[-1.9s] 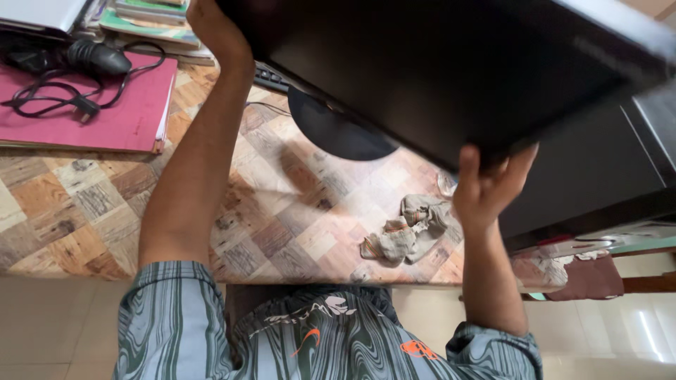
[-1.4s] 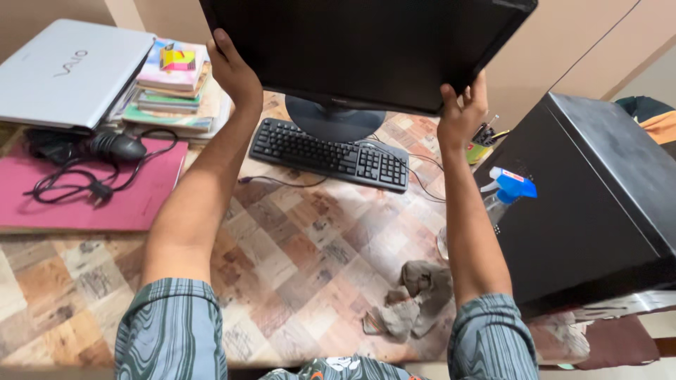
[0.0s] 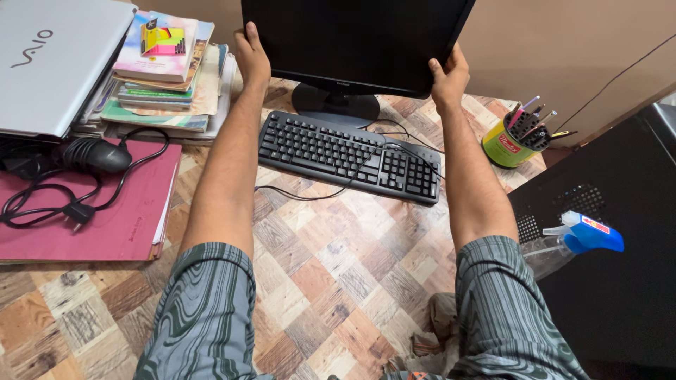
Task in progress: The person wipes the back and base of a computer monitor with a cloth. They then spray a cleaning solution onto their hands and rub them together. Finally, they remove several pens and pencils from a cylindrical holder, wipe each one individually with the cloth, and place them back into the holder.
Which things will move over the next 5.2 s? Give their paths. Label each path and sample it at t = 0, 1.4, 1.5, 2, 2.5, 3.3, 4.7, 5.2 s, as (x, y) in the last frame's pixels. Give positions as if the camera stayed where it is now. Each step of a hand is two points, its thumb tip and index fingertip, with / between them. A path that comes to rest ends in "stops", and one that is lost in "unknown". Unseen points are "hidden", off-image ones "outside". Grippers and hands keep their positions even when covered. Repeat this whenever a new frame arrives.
black computer monitor: (351, 42) (343, 115) stops
black keyboard: (349, 157) (335, 172) (335, 172) (328, 162) (331, 158) (335, 153) (329, 186) (329, 186)
left hand: (250, 24)/(247, 25) (307, 138)/(278, 134) (305, 139)/(275, 134) (292, 134)/(266, 123) (313, 133)/(290, 114) (327, 118)/(308, 102) (332, 217)/(303, 165) (330, 218)/(303, 167)
right hand: (431, 61)/(447, 33) (402, 141)/(403, 141) (394, 140)/(397, 138) (367, 153)/(380, 135) (365, 139)/(385, 120) (352, 125)/(372, 112) (353, 201)/(370, 167) (352, 208)/(367, 178)

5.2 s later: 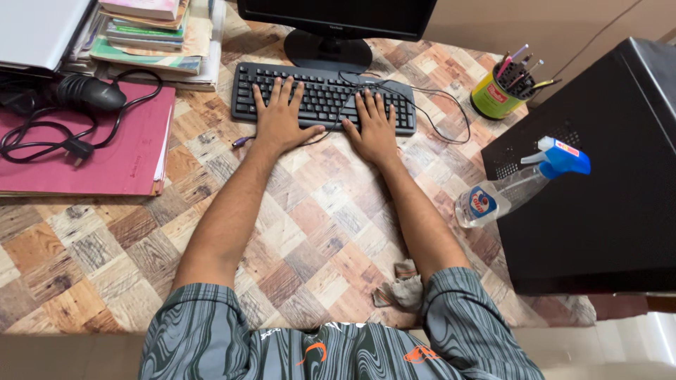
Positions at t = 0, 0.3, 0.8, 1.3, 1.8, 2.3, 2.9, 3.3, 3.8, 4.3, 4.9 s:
green cylindrical pen holder: (500, 92) (500, 92) (500, 92) (500, 92) (500, 92) (500, 92) (500, 92) (480, 75) (494, 75) stops
left hand: (325, 130)/(299, 83) (325, 131)/(300, 83) (324, 133)/(299, 86) (325, 132)/(300, 84) (325, 128)/(300, 82) (365, 103)/(347, 55) (439, 77)/(427, 37) (474, 79)/(456, 54) (476, 85)/(462, 60) (491, 70)/(492, 54) (510, 74)/(510, 54)
right hand: (345, 122)/(359, 94) (347, 124)/(360, 96) (346, 125)/(359, 98) (347, 124)/(361, 95) (347, 122)/(364, 91) (394, 83)/(416, 67) (446, 81)/(468, 75) (464, 87)/(483, 84) (479, 87)/(496, 82) (480, 76)/(512, 62) (506, 123)/(543, 103)

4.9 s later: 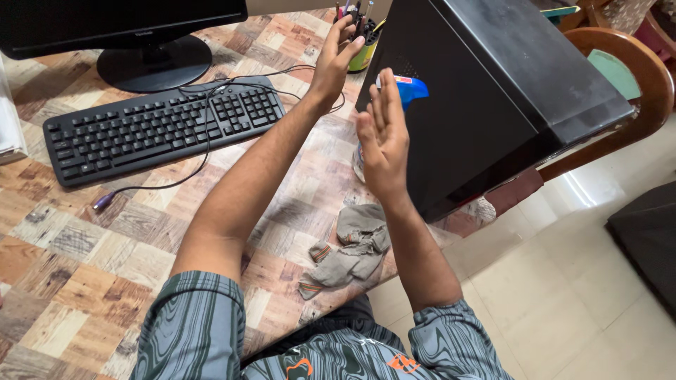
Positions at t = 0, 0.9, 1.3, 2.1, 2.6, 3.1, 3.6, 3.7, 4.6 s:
clear spray bottle with blue trigger: (401, 103) (375, 123) (327, 127) (53, 219) outside outside outside outside (47, 316)
left hand: (359, 40)/(352, 16) (398, 138)/(381, 106) (351, 140)/(331, 104) (112, 204)/(61, 177) (24, 275)/outside (2, 334)/outside (21, 340)/outside (24, 337)/outside (150, 320)/(65, 360)
right hand: (361, 114)/(390, 74) (403, 167)/(430, 127) (339, 165)/(362, 121) (86, 269)/(66, 196) (1, 364)/outside (47, 364)/outside (119, 324)/(87, 255) (121, 320)/(91, 250) (219, 215)/(223, 146)

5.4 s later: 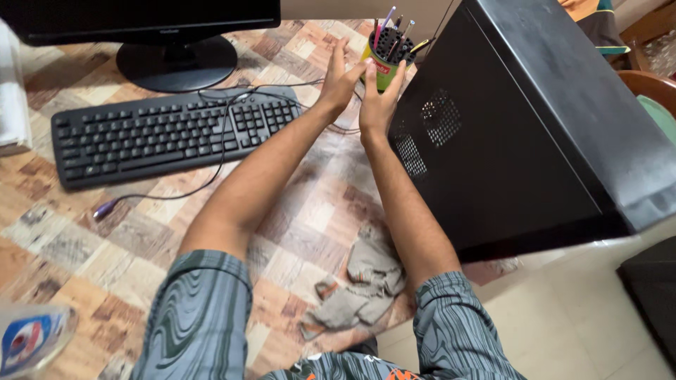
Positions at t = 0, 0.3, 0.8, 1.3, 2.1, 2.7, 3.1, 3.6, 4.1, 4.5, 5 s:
green cylindrical pen holder: (383, 61) (392, 59) (397, 46) (357, 32) (244, 214) (187, 303) (169, 314) (164, 303) (169, 303) (166, 304) (164, 297)
left hand: (366, 61)/(345, 36) (382, 45)/(359, 24) (390, 50)/(380, 16) (349, 42)/(329, 5) (248, 204)/(206, 176) (189, 269)/(143, 254) (188, 272)/(129, 246) (171, 278)/(135, 239) (145, 274)/(139, 249) (146, 264)/(127, 249) (218, 273)/(107, 236)
right hand: (372, 69)/(401, 63) (389, 55)/(420, 61) (395, 51)/(423, 49) (355, 44)/(387, 33) (278, 203)/(284, 179) (233, 273)/(229, 239) (217, 278)/(211, 243) (219, 271)/(215, 234) (221, 270)/(219, 227) (221, 267)/(223, 239) (230, 236)/(232, 230)

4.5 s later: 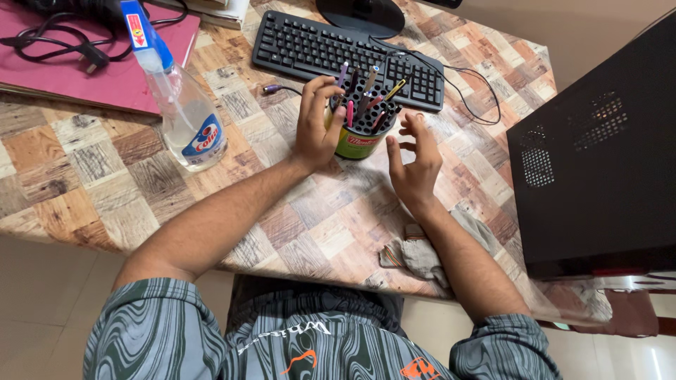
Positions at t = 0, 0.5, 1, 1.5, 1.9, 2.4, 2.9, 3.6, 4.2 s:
green cylindrical pen holder: (360, 127) (362, 121) (363, 123) (363, 125) (369, 133) (370, 136) stops
white pen with dark tip: hidden (404, 113) (431, 145) (405, 138) (415, 155) stops
yellow and black pen: (394, 91) (394, 91) (394, 91) (394, 91) (411, 107) (433, 110) (434, 117) (416, 150) (416, 150)
left hand: (341, 109)/(338, 91) (376, 146)/(336, 73) (374, 146)/(339, 77) (374, 147)/(341, 79) (374, 158)/(352, 85) (374, 162)/(358, 89) stops
right hand: (388, 137)/(407, 111) (409, 115)/(410, 113) (438, 113)/(440, 108) (402, 145)/(411, 139) (420, 116)/(425, 107) (440, 114)/(437, 115) (433, 114)/(438, 110) (418, 126)/(420, 123) (407, 128)/(410, 120)

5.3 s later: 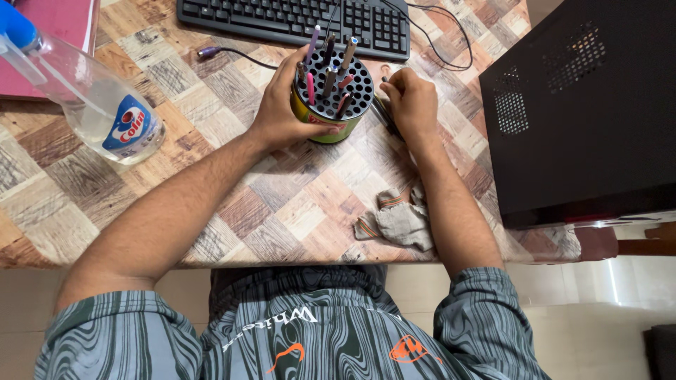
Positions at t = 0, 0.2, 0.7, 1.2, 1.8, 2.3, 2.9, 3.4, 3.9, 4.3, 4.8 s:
black pen: (388, 97) (381, 104) hidden hidden (391, 111) (391, 111) (391, 111) (391, 111) (391, 111) hidden hidden
dark red and black pen: (343, 104) (343, 104) (342, 103) (373, 102) (409, 73) (389, 95) (392, 101) (395, 107) (395, 107) hidden hidden
light pink pencil: (345, 81) (345, 81) (345, 81) (345, 81) (345, 81) (345, 81) (343, 85) (394, 79) (405, 69) (387, 86) hidden
right hand: (382, 83)/(392, 82) (378, 86)/(384, 83) (347, 105)/(363, 93) (383, 99)/(385, 95) (410, 62)/(416, 50) (388, 91)/(393, 89) (351, 91)/(363, 72) (420, 85)/(422, 77) (402, 68)/(413, 62) (390, 86)/(397, 84) (384, 77)/(388, 68)

